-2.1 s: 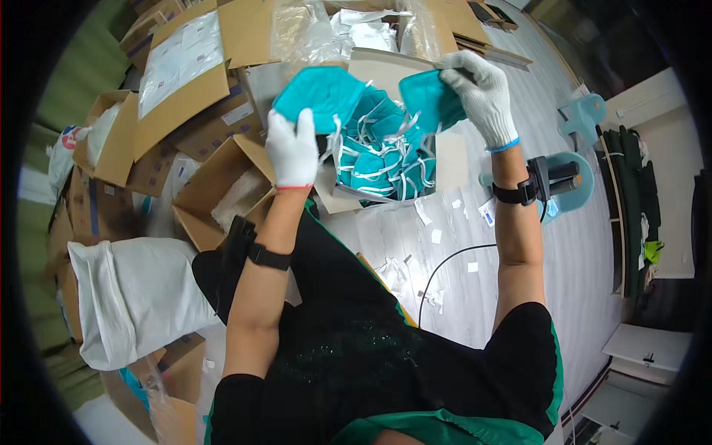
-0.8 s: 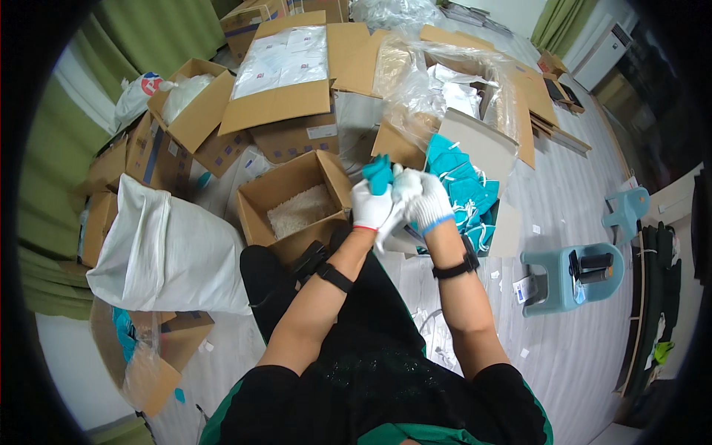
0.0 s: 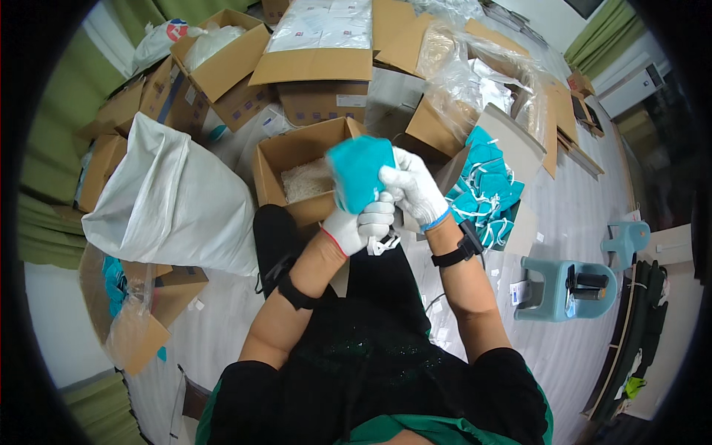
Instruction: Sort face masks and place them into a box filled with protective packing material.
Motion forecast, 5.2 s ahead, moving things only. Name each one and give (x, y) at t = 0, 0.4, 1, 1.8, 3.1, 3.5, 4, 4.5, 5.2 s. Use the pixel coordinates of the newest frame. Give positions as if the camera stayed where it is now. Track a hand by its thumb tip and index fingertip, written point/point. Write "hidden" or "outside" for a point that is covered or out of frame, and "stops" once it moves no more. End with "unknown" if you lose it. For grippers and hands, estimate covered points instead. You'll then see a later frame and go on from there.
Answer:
stack of teal face masks: (360, 172) (332, 153) (329, 158) (318, 148) hidden hidden hidden hidden hidden
bundle of white mask straps: (382, 241) (375, 211) (368, 173) (345, 211) (363, 137) (357, 136) (381, 141) (385, 138) (362, 307)
left hand: (370, 182)/(371, 196) (317, 130)/(315, 131) (334, 142)/(333, 142) (319, 133)/(314, 135) (134, 172)/(121, 169) (314, 158)/(318, 136) (367, 160)/(372, 153) (364, 153)/(379, 167) (340, 318)/(331, 313)
right hand: (383, 170)/(382, 167) (364, 147)/(354, 151) (374, 144)/(374, 152) (356, 147)/(350, 163) (379, 93)/(368, 109) (367, 76)/(354, 92) (392, 86)/(380, 102) (408, 96)/(396, 108) (374, 314)/(404, 309)

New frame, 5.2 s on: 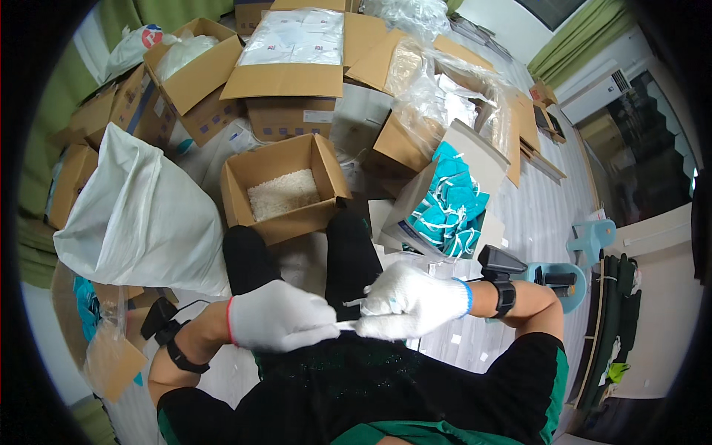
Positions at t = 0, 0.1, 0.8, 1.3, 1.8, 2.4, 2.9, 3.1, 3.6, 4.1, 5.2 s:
bundle of white mask straps: (349, 323) (350, 329) (394, 213) (367, 208) (360, 327) (408, 232) (305, 164) (302, 182) (302, 190) hidden hidden
left hand: (329, 334)/(319, 330) (321, 341)/(312, 338) (385, 220)/(390, 223) (382, 250)/(373, 269) (346, 339)/(340, 341) (259, 216)/(258, 226) (246, 179)/(249, 183) (248, 170)/(247, 182) (251, 182)/(254, 187) (271, 189)/(275, 192) (309, 199)/(305, 193)
right hand: (364, 328)/(389, 320) (375, 333)/(398, 327) (409, 152)/(415, 176) (365, 210)/(374, 219) (371, 334)/(393, 320) (410, 245)/(407, 249) (298, 171)/(302, 168) (303, 183)/(304, 170) (311, 165)/(317, 174) (331, 184)/(322, 173) (470, 198)/(471, 190)

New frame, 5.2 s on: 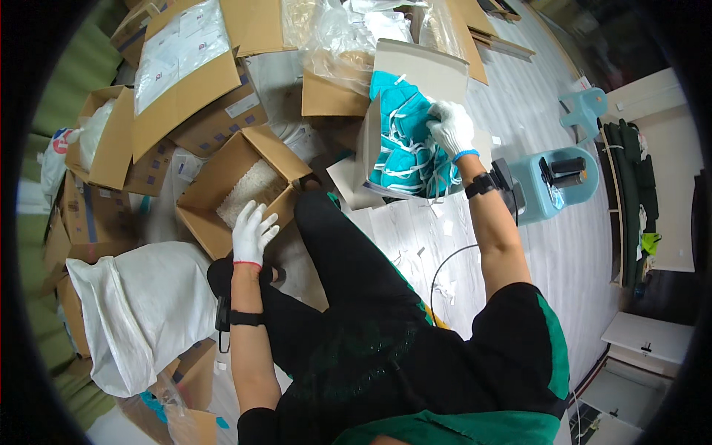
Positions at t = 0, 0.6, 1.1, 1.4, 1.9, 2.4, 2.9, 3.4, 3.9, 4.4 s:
stack of teal face masks: (418, 118) (438, 86) (386, 128) (259, 103) (313, 136) (277, 146) (286, 152) (292, 176) (343, 174) (296, 174)
left hand: (258, 211)/(254, 202) (287, 194)/(284, 181) (369, 117)/(358, 117) (263, 113)/(247, 111) (327, 156)/(291, 138) (260, 159)/(266, 151) (286, 165)/(289, 164) (246, 158)/(273, 152) (192, 197)/(208, 208) (273, 193)/(283, 188)
right hand: (435, 121)/(433, 112) (455, 88)/(458, 80) (411, 114)/(409, 99) (415, 94)/(408, 70) (319, 101)/(319, 109) (292, 150)/(296, 157) (295, 162)/(291, 167) (275, 218)/(271, 197) (333, 200)/(329, 206) (280, 204)/(280, 185)

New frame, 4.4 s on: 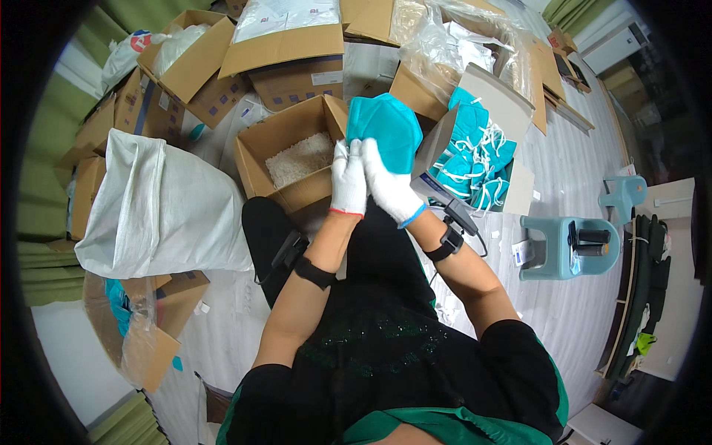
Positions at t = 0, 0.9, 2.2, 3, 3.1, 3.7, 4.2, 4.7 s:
stack of teal face masks: (384, 131) (385, 137) (275, 118) hidden hidden hidden hidden hidden
bundle of white mask straps: hidden (366, 194) (267, 178) (257, 164) (258, 163) (332, 148) (340, 147) (346, 147)
left hand: (358, 138)/(365, 140) (347, 146)/(374, 169) (267, 166)/(272, 172) (225, 139)/(242, 148) (227, 138)/(245, 145) (297, 144)/(298, 145) (335, 164)/(336, 170) (347, 230)/(344, 229)
right hand: (363, 148)/(365, 136) (390, 146)/(386, 135) (272, 152)/(275, 129) (262, 144)/(251, 154) (261, 152)/(252, 161) (335, 123)/(324, 130) (339, 127)/(330, 133) (353, 163)/(350, 167)

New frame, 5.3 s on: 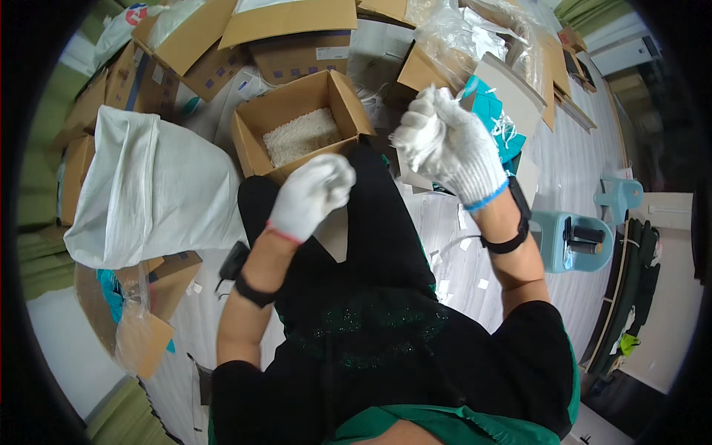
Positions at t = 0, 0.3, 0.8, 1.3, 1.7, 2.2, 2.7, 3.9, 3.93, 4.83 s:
bundle of white mask straps: (423, 133) (401, 139) (404, 140) (417, 137) (426, 167) (423, 138) (395, 177) (270, 153) (274, 146) hidden
left hand: (325, 165)/(344, 172) (370, 147)/(394, 166) (369, 147)/(386, 158) (399, 154)/(404, 167) (369, 244)/(352, 260) (388, 170)/(402, 185) (395, 230)/(390, 250) (268, 153)/(273, 150) (268, 147)/(272, 145) (335, 160)/(333, 155)
right hand: (441, 91)/(431, 98) (421, 97)/(406, 104) (438, 100)/(418, 107) (437, 103)/(421, 112) (432, 158)/(432, 180) (448, 92)/(434, 108) (393, 211)/(385, 200) (359, 117)/(361, 119) (366, 127)/(367, 130) (492, 112)/(501, 97)

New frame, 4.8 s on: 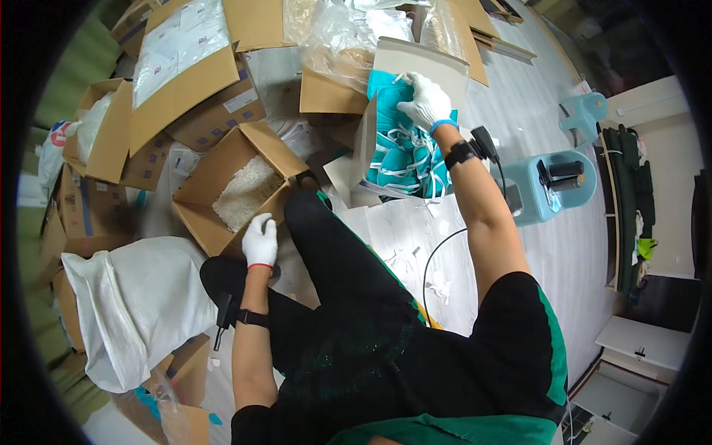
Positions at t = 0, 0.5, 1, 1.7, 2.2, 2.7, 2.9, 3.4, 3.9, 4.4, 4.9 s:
stack of teal face masks: (392, 100) (425, 77) (372, 123) (323, 147) (276, 152) (240, 158) (250, 155) (226, 157) (238, 176) (261, 192) (298, 230)
bundle of white mask straps: hidden hidden hidden hidden hidden hidden hidden hidden hidden (310, 244) (356, 98)
left hand: (270, 221)/(267, 215) (296, 175)/(291, 163) (324, 107)/(341, 111) (254, 137)/(249, 123) (268, 167)/(272, 149) (223, 165)/(237, 162) (231, 165)/(244, 175) (192, 169)/(206, 167) (227, 185)/(232, 175) (266, 176)/(259, 171) (293, 217)/(289, 208)
right hand: (405, 100)/(410, 79) (441, 81)/(441, 70) (398, 114)/(391, 97) (368, 106)/(359, 104) (306, 122)/(317, 114) (302, 163)/(309, 185) (308, 169)/(316, 190) (332, 211)/(331, 158) (263, 196)/(279, 203) (295, 174)/(308, 205) (353, 73)/(348, 84)

